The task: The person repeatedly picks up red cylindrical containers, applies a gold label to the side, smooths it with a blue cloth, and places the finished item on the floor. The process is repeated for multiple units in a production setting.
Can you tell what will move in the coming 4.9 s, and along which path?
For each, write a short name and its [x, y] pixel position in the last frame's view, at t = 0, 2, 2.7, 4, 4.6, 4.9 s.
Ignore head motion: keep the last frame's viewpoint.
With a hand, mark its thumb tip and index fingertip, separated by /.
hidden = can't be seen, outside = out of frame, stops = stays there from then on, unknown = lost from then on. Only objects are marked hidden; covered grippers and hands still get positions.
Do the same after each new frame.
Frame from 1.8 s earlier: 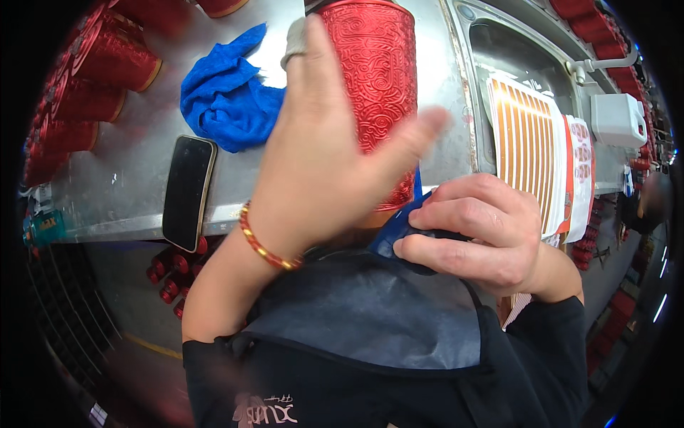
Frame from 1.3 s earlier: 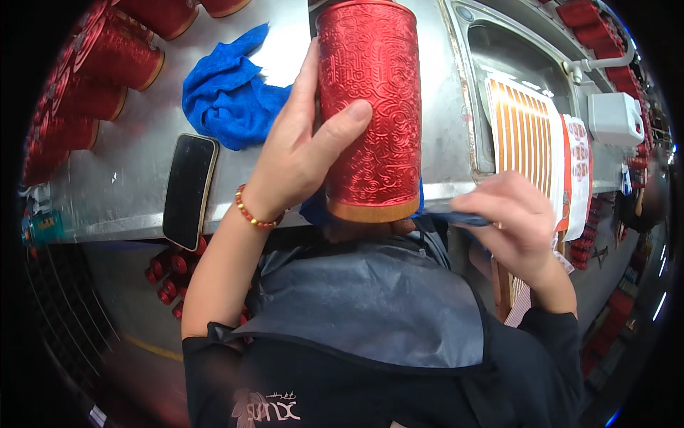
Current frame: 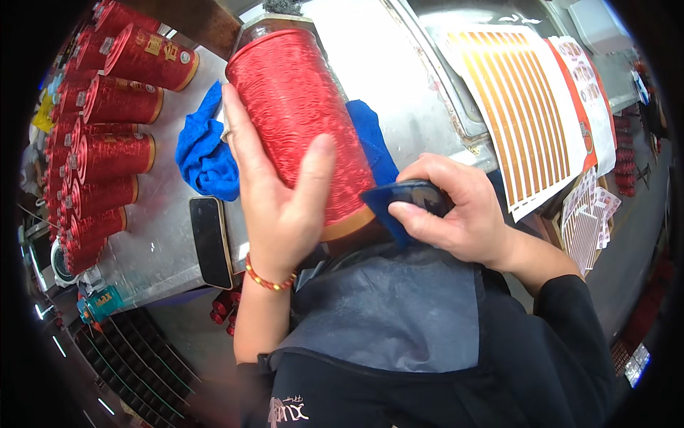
dark blue plastic scraper: [404, 203] [414, 165] [596, 78] [547, 36] [536, 95] [491, 208]
gold-lettered transparent label: hidden [592, 49] [570, 51] outside [318, 204] [154, 300]
left hand: [321, 141]/[236, 90] [268, 167]/[237, 118] [363, 247]/[241, 161] [372, 222]/[256, 132] [364, 215]/[252, 142] [368, 213]/[259, 130]
right hand: [398, 209]/[402, 185] [407, 175]/[409, 150] [577, 53]/[579, 59] outside [533, 143]/[501, 121] [422, 128]/[370, 131]

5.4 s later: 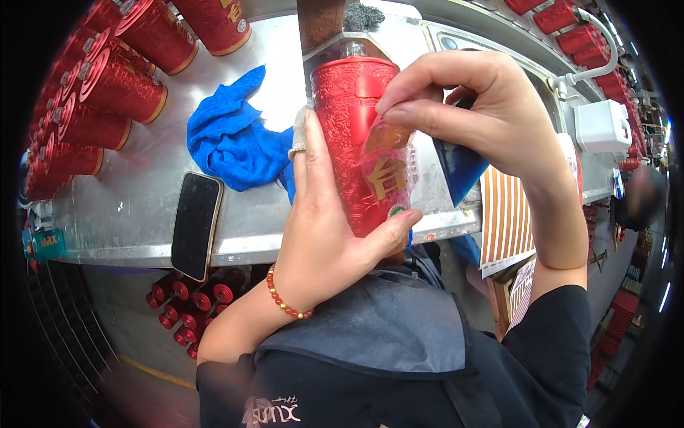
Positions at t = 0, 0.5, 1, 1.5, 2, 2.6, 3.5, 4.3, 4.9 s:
dark blue plastic scraper: [463, 169] [436, 145] [432, 145] [432, 145] [432, 145] [440, 163] [434, 154] [428, 153] [434, 153]
gold-lettered transparent label: [389, 171] [379, 141] [377, 129] [377, 127] [376, 119] [381, 114] [388, 101] [394, 95] [378, 120]
left hand: [402, 222]/[313, 111] [379, 219]/[312, 111] [386, 227]/[308, 120] [383, 223]/[309, 115] [387, 224]/[308, 118] [358, 123]/[306, 75] [356, 117]/[315, 65] [362, 103]/[336, 59] [318, 100]/[316, 78]
right hand: [399, 116]/[392, 109] [383, 105]/[377, 96] [377, 106]/[372, 94] [374, 106]/[371, 95] [372, 105]/[368, 86] [391, 121]/[388, 62] [384, 120]/[388, 52] [378, 111]/[374, 65] [385, 104]/[377, 71]

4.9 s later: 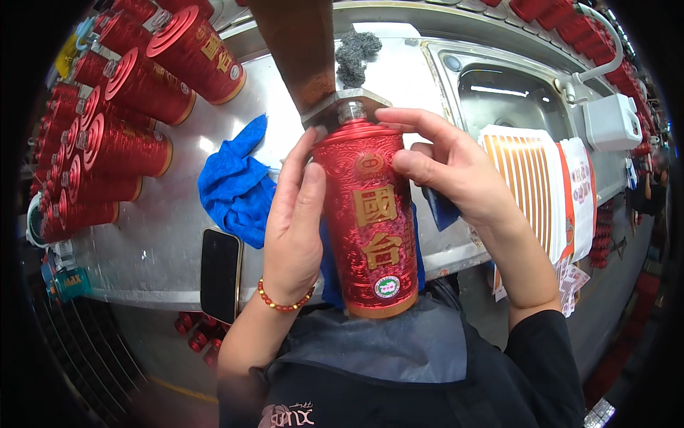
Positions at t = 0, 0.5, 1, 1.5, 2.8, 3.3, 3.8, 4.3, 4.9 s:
dark blue plastic scraper: [441, 208] [436, 232] [437, 234] [434, 234] [439, 289] [437, 296] [431, 299] [433, 301] [437, 296]
gold-lettered transparent label: [378, 227] [379, 224] [376, 225] [378, 224] [373, 214] [373, 211] [378, 212] [380, 212] [373, 212]
left hand: [322, 170]/[317, 134] [366, 204]/[329, 144] [383, 211]/[340, 143] [353, 190]/[335, 140] [374, 272]/[323, 188] [382, 277]/[324, 192] [364, 261]/[326, 188] [365, 260]/[328, 188] [366, 268]/[323, 190]
right hand: [389, 165]/[380, 118] [381, 206]/[381, 123] [380, 202]/[381, 125] [381, 198]/[380, 124] [399, 270]/[404, 176] [393, 282]/[404, 179] [387, 288]/[405, 179] [387, 285]/[406, 177] [391, 279]/[404, 177]

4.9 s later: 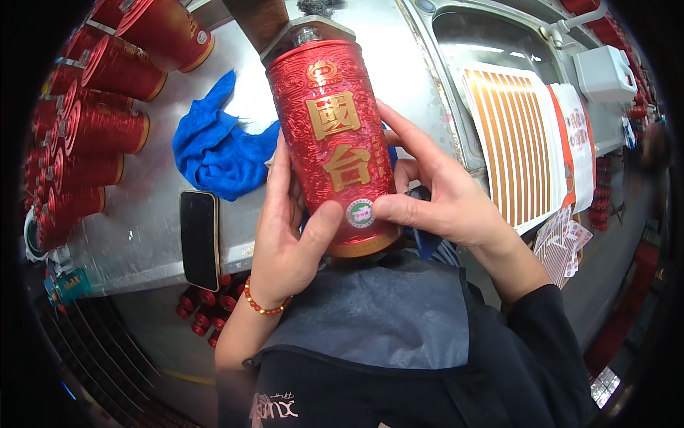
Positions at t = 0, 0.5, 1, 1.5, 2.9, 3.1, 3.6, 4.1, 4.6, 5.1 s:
red embossed cylindrical bottle: [336, 146] [340, 146] [352, 149] [363, 156] [358, 172] [355, 169] [339, 162] [328, 152] [355, 144] [362, 143]
dark blue plastic scraper: [426, 233] [437, 216] [373, 53] hidden [362, 64] [369, 43] [351, 263] [424, 113] [354, 218] [340, 143]
gold-lettered transparent label: [342, 141] [341, 142] [344, 143] [350, 145] [349, 153] [348, 152] [343, 150] [339, 141] [354, 137] [343, 145]
left hand: [339, 203]/[290, 128] [364, 228]/[284, 133] [384, 248]/[284, 138] [368, 224]/[303, 147] [371, 239]/[298, 153] [367, 237]/[302, 154] [367, 234]/[288, 153] [314, 229]/[296, 145] [380, 231]/[303, 136] [381, 234]/[295, 132]
right hand: [369, 214]/[376, 106] [395, 169]/[383, 108] [382, 66]/[345, 44] [355, 187]/[319, 167] [401, 81]/[349, 54] [399, 68]/[359, 44] [388, 250]/[362, 246] [420, 140]/[404, 115] [405, 205]/[355, 190] [385, 173]/[354, 167]

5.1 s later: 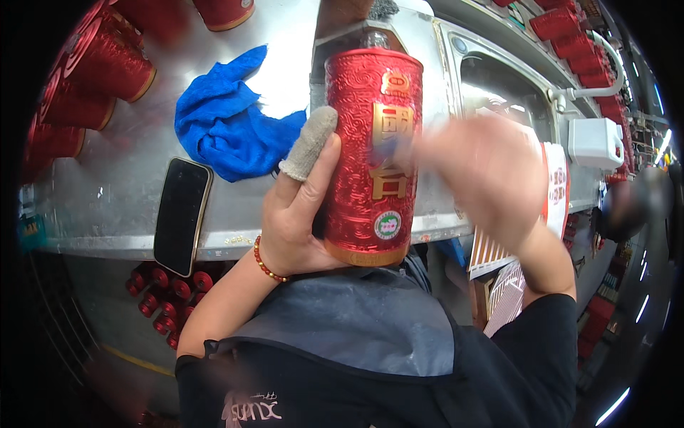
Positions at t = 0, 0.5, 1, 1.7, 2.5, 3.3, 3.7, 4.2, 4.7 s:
red embossed cylindrical bottle: [371, 156] [366, 154] [352, 129] [352, 129] [352, 129] [352, 129] [367, 167] stops
dark blue plastic scraper: [389, 153] [393, 133] [364, 177] [539, 196] [524, 184] [405, 155] [405, 158] [442, 70] [383, 154]
blue wiping cloth: [230, 121] [230, 121] [244, 115] [387, 93] [389, 127] [207, 117] stops
left hand: [381, 247]/[338, 128] [379, 244]/[333, 122] [281, 152]/[249, 77] [413, 198]/[434, 155] [418, 218]/[435, 194] [323, 159]/[286, 87] [345, 135]/[330, 85] [337, 138]/[324, 90] [309, 82]/[345, 67]
right hand: [422, 192]/[400, 180] [412, 168]/[383, 158] [405, 190]/[386, 193] [518, 200]/[541, 185] [502, 191]/[524, 172] [432, 168]/[415, 140] [443, 162]/[421, 129] [439, 141]/[408, 117] [402, 231]/[384, 225]

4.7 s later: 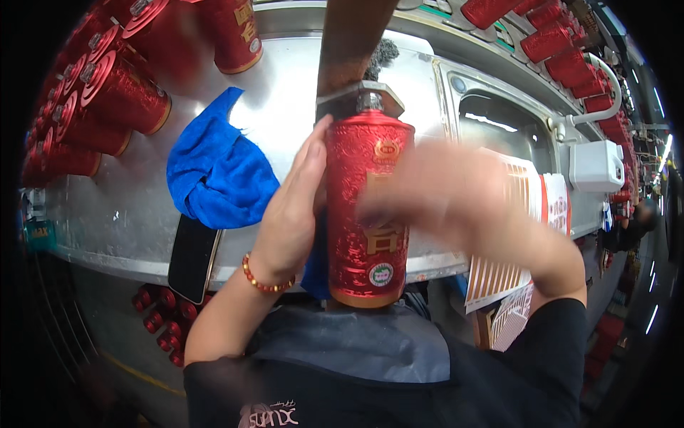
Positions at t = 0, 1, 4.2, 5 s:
red embossed cylindrical bottle: [369, 209] [356, 205] [261, 409] [259, 398]
dark blue plastic scraper: [374, 212] [396, 199] hidden [34, 224]
left hand: [310, 141]/[344, 120] [341, 110]/[365, 122] [257, 422]/[262, 423] [257, 409]/[263, 410]
right hand: [389, 278]/[373, 275] [416, 198]/[393, 190] [45, 160]/[82, 67] unknown

